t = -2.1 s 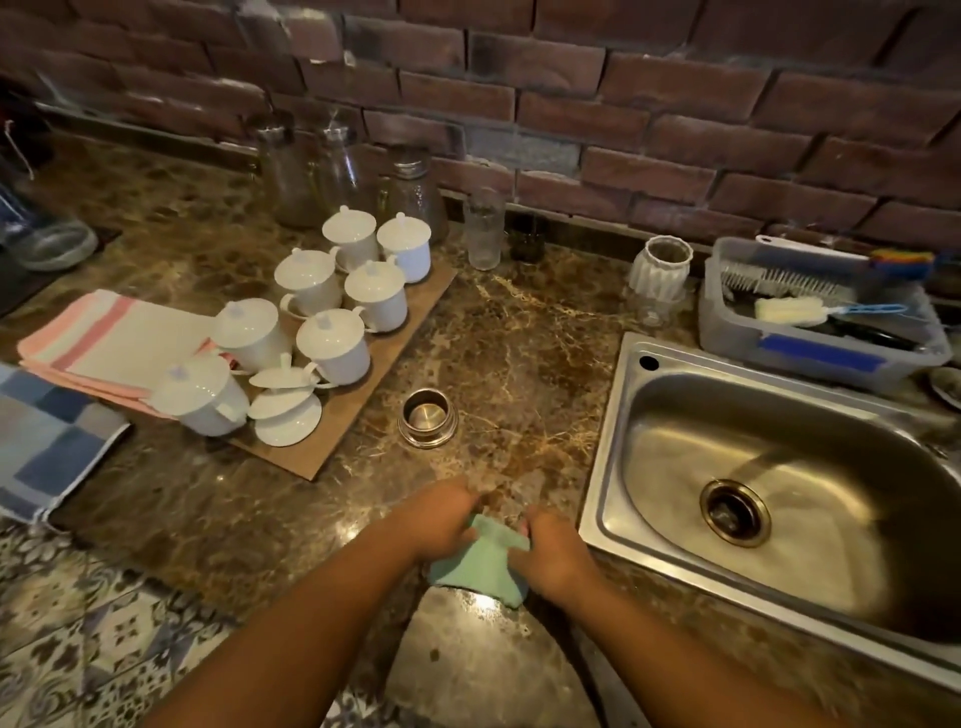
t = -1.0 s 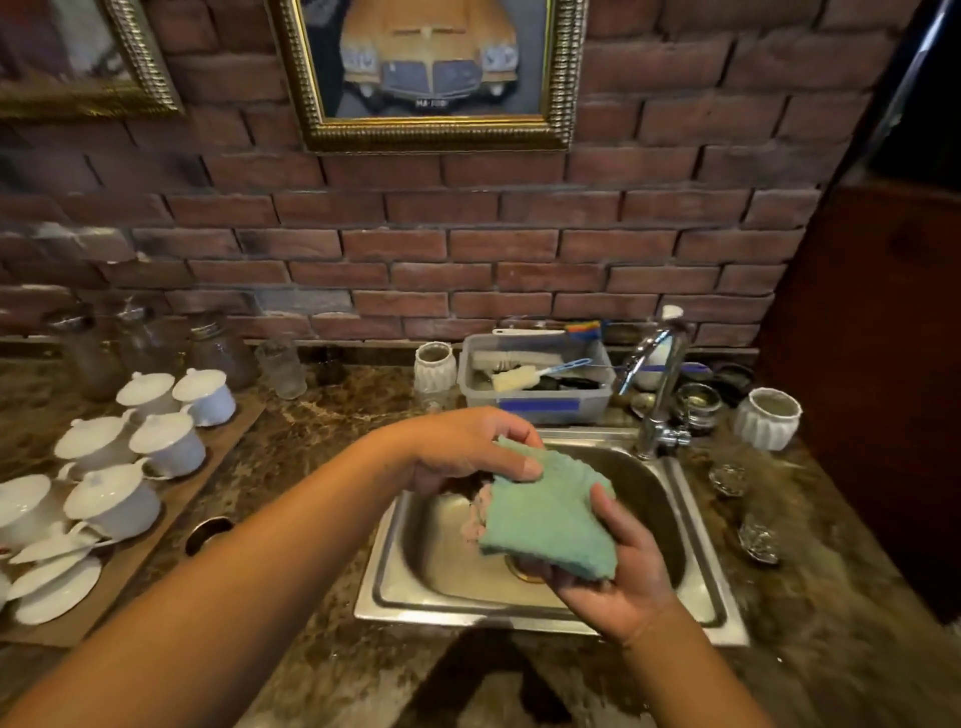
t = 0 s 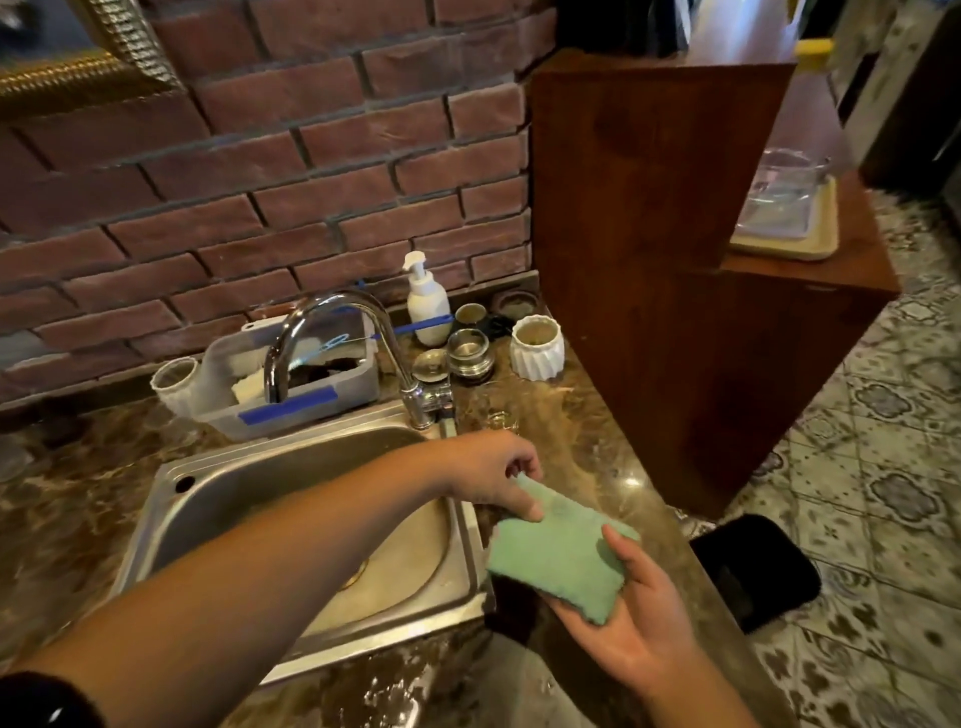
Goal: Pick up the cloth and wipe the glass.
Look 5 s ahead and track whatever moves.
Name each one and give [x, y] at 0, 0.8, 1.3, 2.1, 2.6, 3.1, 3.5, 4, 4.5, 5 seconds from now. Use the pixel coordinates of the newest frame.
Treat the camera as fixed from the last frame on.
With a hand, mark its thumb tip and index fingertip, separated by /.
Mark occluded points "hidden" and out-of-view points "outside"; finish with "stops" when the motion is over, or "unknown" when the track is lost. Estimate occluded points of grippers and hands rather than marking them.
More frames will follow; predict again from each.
green cleaning cloth: [559, 549] [593, 551] [590, 504] [308, 620] [238, 530] [206, 502] [156, 538] [163, 633] [170, 516] [114, 544]
short clear drinking glass: hidden [535, 468] [512, 464] [156, 676] outside outside outside outside outside outside
left hand: [542, 511]/[538, 482] [526, 495]/[551, 452] [515, 490]/[531, 438] [231, 631]/[302, 530] [95, 554]/[168, 448] [119, 466]/[168, 419] [38, 508]/[142, 445] outside/[118, 483] [95, 459]/[167, 412] [19, 501]/[146, 458]
right hand: [591, 552]/[551, 503] [605, 547]/[593, 527] [589, 500]/[583, 475] [271, 624]/[254, 576] [116, 608]/[196, 487] [145, 563]/[201, 421] [31, 645]/[113, 478] [133, 544]/[112, 521] [81, 599]/[145, 422] outside/[91, 489]

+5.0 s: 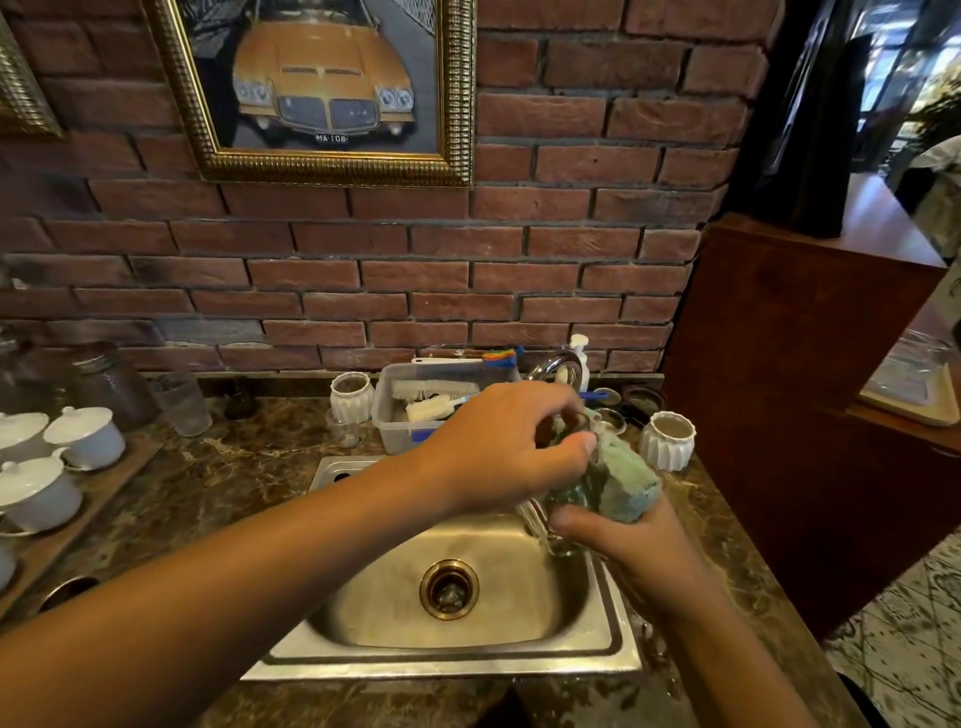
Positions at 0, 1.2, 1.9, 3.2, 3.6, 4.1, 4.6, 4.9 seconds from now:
green cleaning cloth: [616, 477] [600, 467] [576, 508] [472, 470] [462, 519] [495, 514] [506, 536] [503, 511]
short clear drinking glass: [559, 483] [552, 447] [512, 442] [438, 522] [441, 512] [471, 509] [480, 514] [488, 516]
left hand: [596, 434]/[585, 433] [601, 461]/[520, 362] [558, 478]/[483, 363] [440, 480]/[448, 476] [415, 461]/[442, 473] [435, 446]/[463, 454] [448, 448]/[479, 474] [442, 468]/[470, 475]
right hand: [548, 536]/[552, 443] [536, 505]/[578, 423] [535, 501]/[523, 460] [461, 482]/[443, 464] [434, 553]/[416, 530] [459, 550]/[445, 504] [458, 570]/[442, 538] [463, 536]/[453, 495]

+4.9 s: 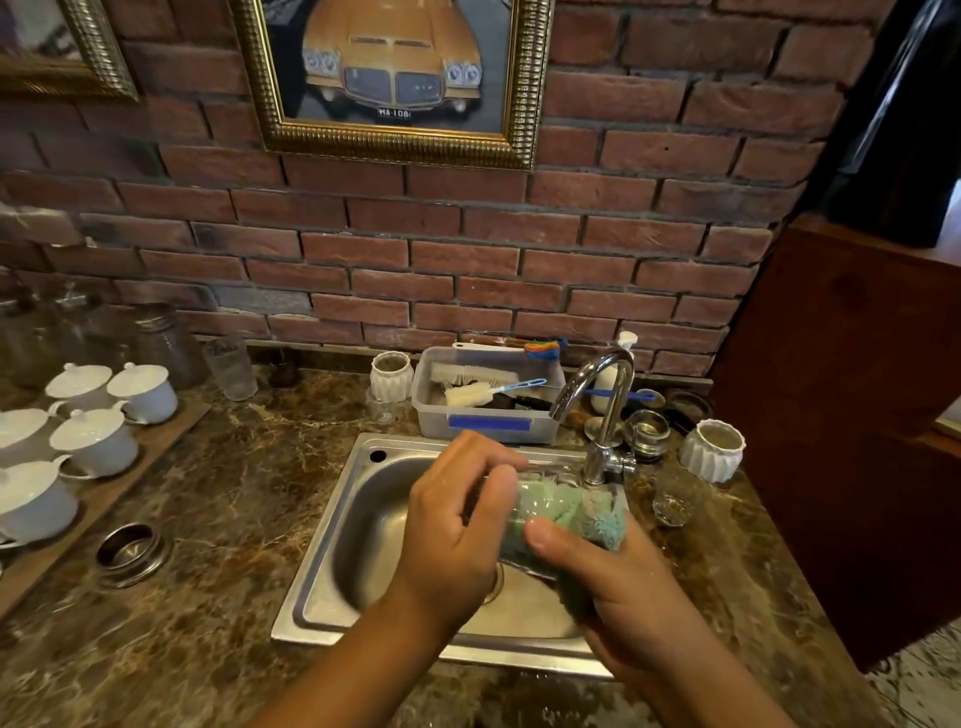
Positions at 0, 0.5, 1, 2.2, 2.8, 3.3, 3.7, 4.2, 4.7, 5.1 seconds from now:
green cleaning cloth: [568, 515] [562, 539] [560, 517] [570, 512] [542, 525] [586, 504] [532, 519] [520, 512] [409, 565] [304, 611]
short clear drinking glass: [550, 518] [542, 502] [535, 490] [543, 495] [517, 491] [545, 508] [507, 560] [463, 523] [343, 568] [260, 613]
left hand: [504, 464]/[528, 472] [511, 434]/[537, 455] [502, 428]/[533, 453] [492, 435]/[526, 454] [497, 427]/[521, 448] [539, 461]/[560, 465] [513, 484]/[579, 519] [515, 540]/[452, 465] [352, 622]/[332, 526] [262, 661]/[248, 572]
right hand: [523, 537]/[515, 493] [504, 563]/[501, 517] [509, 534]/[494, 505] [506, 528]/[492, 503] [481, 540]/[477, 504] [532, 524]/[526, 515] [514, 521]/[516, 529] [519, 500]/[496, 495] [400, 551]/[390, 536] [295, 589]/[283, 586]

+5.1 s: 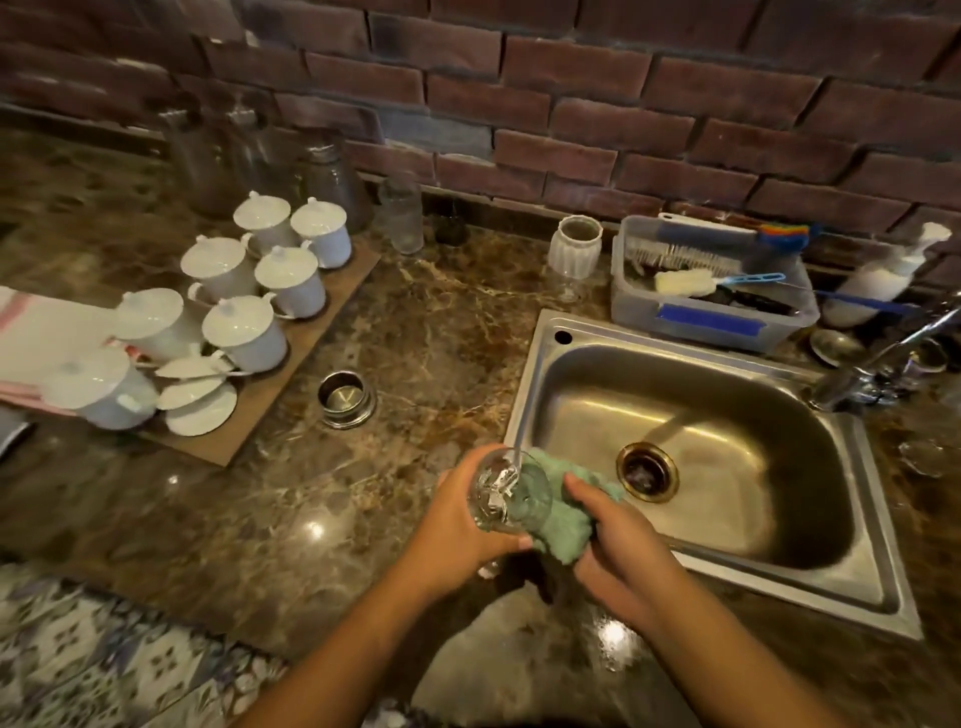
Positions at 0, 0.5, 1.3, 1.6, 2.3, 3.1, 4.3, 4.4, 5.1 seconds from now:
green cleaning cloth: [568, 504] [490, 509] [505, 525] [566, 523] outside outside outside outside outside
short clear drinking glass: [509, 492] [427, 500] [415, 505] [429, 506] [429, 506] hidden hidden hidden hidden
short clear drinking glass: [931, 444] [931, 444] [931, 444] [931, 444] [931, 444] [931, 444] outside outside outside
left hand: [538, 547]/[506, 455] [436, 548]/[418, 473] [427, 550]/[383, 457] [478, 497]/[457, 446] [953, 590]/[922, 594] outside outside outside outside
right hand: [560, 483]/[534, 472] [492, 484]/[478, 485] [507, 510]/[494, 503] [580, 525]/[551, 497] outside/[943, 596] outside outside outside outside

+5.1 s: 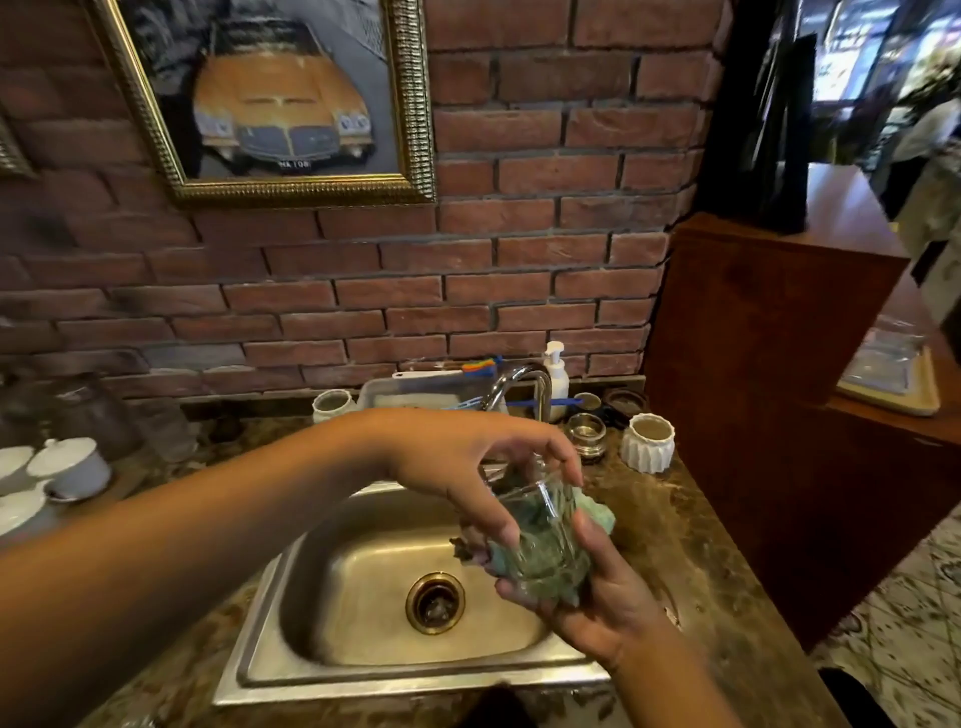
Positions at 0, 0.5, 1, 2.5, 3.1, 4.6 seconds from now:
green cleaning cloth: [563, 540] [533, 473] [548, 482] [487, 483] [521, 420] [493, 468]
short clear drinking glass: [538, 528] [492, 470] [496, 505] [485, 471] [486, 430] [459, 468]
left hand: [516, 528]/[578, 475] [534, 413]/[525, 415] [520, 428]/[542, 422] [483, 386]/[520, 388] [505, 355]/[499, 378] [460, 380]/[511, 370]
right hand: [568, 544]/[504, 502] [465, 508]/[534, 415] [496, 535]/[484, 437] [489, 464]/[441, 445] [428, 480]/[508, 362] [435, 507]/[435, 443]

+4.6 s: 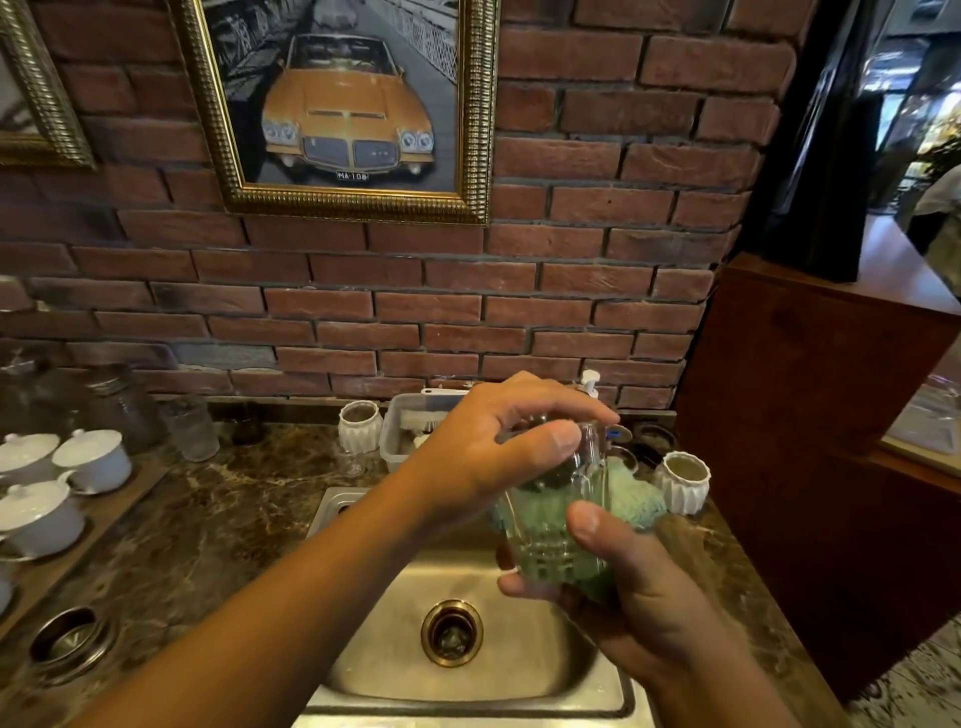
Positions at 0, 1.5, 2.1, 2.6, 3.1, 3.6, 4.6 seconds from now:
green cleaning cloth: [601, 518] [595, 503] [540, 507] [520, 557] [546, 544] [540, 544] [544, 518]
short clear drinking glass: [553, 510] [527, 480] [477, 530] [487, 532] [511, 544] [507, 545] [508, 526]
left hand: [574, 421]/[612, 411] [585, 526]/[516, 417] [515, 536]/[515, 480] [479, 465]/[508, 489] [476, 487]/[498, 503] [465, 485]/[500, 503] [472, 466]/[499, 481]
right hand: [569, 564]/[515, 479] [577, 485]/[551, 467] [496, 549]/[488, 527] [483, 608]/[467, 523] [474, 570]/[463, 527] [480, 549]/[473, 522] [478, 530]/[464, 513]

